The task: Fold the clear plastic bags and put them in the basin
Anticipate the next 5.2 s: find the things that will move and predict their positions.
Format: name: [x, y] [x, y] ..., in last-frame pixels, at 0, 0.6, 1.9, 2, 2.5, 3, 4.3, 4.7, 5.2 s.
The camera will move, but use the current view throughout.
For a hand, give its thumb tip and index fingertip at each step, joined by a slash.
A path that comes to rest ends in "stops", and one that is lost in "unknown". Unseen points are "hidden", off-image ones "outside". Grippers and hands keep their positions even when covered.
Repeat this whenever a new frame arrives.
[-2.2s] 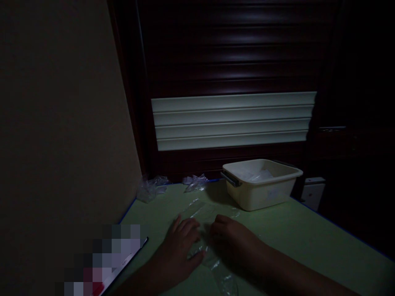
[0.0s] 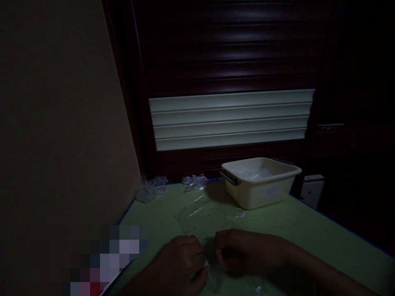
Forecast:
left hand: [204, 266]/[205, 274] [206, 269]/[205, 275] [208, 276]/[206, 268] [208, 275]/[205, 269] [207, 275]/[209, 268] [207, 275]/[209, 269] [208, 270]/[209, 271] [204, 274]/[212, 270] [203, 274]/[209, 268]
right hand: [232, 268]/[227, 274] [210, 234]/[210, 237] [215, 231]/[210, 234] [217, 231]/[208, 229] [211, 242]/[210, 249] [217, 229]/[216, 234] [219, 233]/[213, 237] outside/[228, 287] [236, 291]/outside

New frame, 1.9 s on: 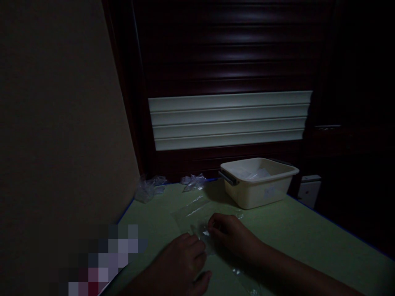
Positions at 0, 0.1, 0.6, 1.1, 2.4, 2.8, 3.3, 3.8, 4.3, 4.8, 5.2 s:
left hand: [206, 275]/[204, 267] [206, 274]/[204, 268] [205, 274]/[207, 267] [205, 274]/[207, 268] [206, 269]/[207, 270] [202, 273]/[210, 269] [201, 273]/[207, 268] [206, 270]/[219, 266] [203, 251]/[208, 255] [201, 247]/[205, 239] [205, 252]/[207, 256]
right hand: [213, 231]/[209, 234] [215, 231]/[207, 229] [209, 241]/[208, 248] [215, 228]/[214, 234] [217, 232]/[211, 236] outside/[226, 286] [234, 289]/outside [226, 266]/[224, 264] [214, 249]/[214, 243] [222, 254]/[216, 249] [222, 249]/[211, 234]

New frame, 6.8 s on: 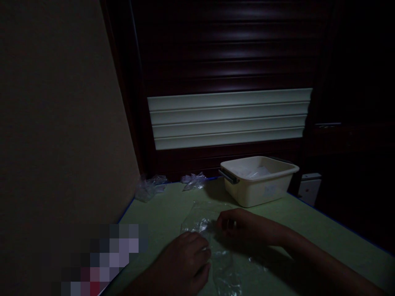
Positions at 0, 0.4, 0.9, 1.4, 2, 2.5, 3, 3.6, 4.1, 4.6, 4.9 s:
left hand: [206, 263]/[212, 263] [207, 270]/[213, 271] [208, 269]/[214, 270] [208, 270]/[215, 267] [208, 264]/[213, 265] [208, 264]/[213, 272] [209, 265]/[208, 273] [209, 264]/[212, 268] [197, 250]/[200, 251] [193, 247]/[200, 248] [205, 258]/[213, 264]
right hand: [228, 236]/[220, 236] [245, 268]/[226, 255] [236, 277]/[233, 274] [240, 264]/[238, 274] [234, 270]/[227, 261] [230, 261]/[226, 263] [222, 250]/[217, 241] [222, 240]/[221, 243] [221, 242]/[220, 244] [222, 249]/[221, 247] [236, 223]/[235, 228]

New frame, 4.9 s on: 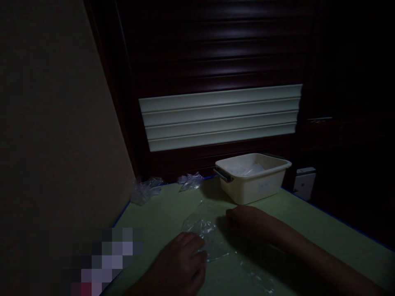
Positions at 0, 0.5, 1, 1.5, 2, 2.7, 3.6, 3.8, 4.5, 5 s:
left hand: [201, 259]/[209, 265] [201, 267]/[203, 273] [200, 270]/[204, 277] [201, 279]/[206, 275] outside/[213, 262] [193, 235]/[189, 255] [209, 269]/[212, 268] [211, 277]/[208, 264] [207, 275]/[205, 271] [199, 250]/[202, 250]
right hand: [232, 222]/[231, 227] [226, 256]/[224, 263] outside/[231, 285] [239, 281]/[233, 285] [224, 258]/[220, 259] [233, 248]/[230, 255] [232, 251]/[229, 256] [234, 250]/[229, 254] [247, 229]/[243, 231] [217, 247]/[220, 242]

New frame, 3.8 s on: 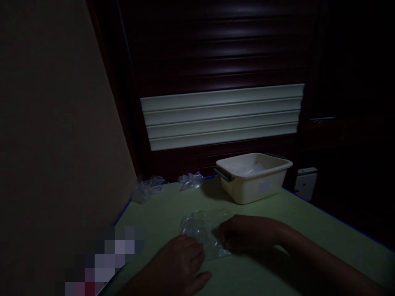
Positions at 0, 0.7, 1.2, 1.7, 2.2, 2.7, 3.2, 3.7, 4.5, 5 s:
clear plastic bag: [207, 233] [209, 233] [207, 232] [208, 244] [211, 246] [215, 259] [216, 261] [216, 254] [211, 250] [212, 258]
left hand: [211, 275]/[208, 262] [207, 273]/[205, 268] [199, 248]/[202, 248] [190, 229]/[193, 243] [197, 244]/[195, 255] [194, 239]/[194, 248] [195, 242]/[192, 254] [183, 223]/[184, 222] unknown
right hand: [234, 249]/[229, 252] [247, 228]/[243, 230] [217, 245]/[220, 240] [231, 219]/[227, 222] [224, 227]/[220, 226] [223, 237]/[219, 244] [216, 221]/[217, 221] [214, 217]/[217, 216] [211, 216]/[212, 207] [214, 222]/[218, 217]

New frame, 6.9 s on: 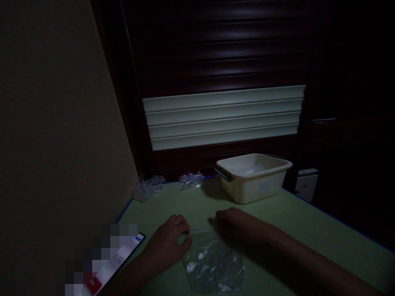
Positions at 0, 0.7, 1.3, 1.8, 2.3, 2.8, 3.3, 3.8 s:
clear plastic bag: [213, 260] [212, 257] [207, 245] [205, 243] [206, 243] [207, 242] [200, 246] [202, 246]
left hand: [188, 239]/[189, 240] [190, 235]/[191, 220] [193, 232]/[187, 237] [192, 229]/[186, 236] [189, 233]/[188, 235] [182, 236]/[190, 239] [184, 235]/[190, 238] [180, 229]/[185, 231]
right hand: [223, 230]/[221, 233] [223, 227]/[223, 225] [216, 220]/[215, 216] [222, 234]/[219, 222] [224, 227]/[223, 227] [229, 217]/[217, 216] [216, 273]/[198, 234] outside/[202, 235]

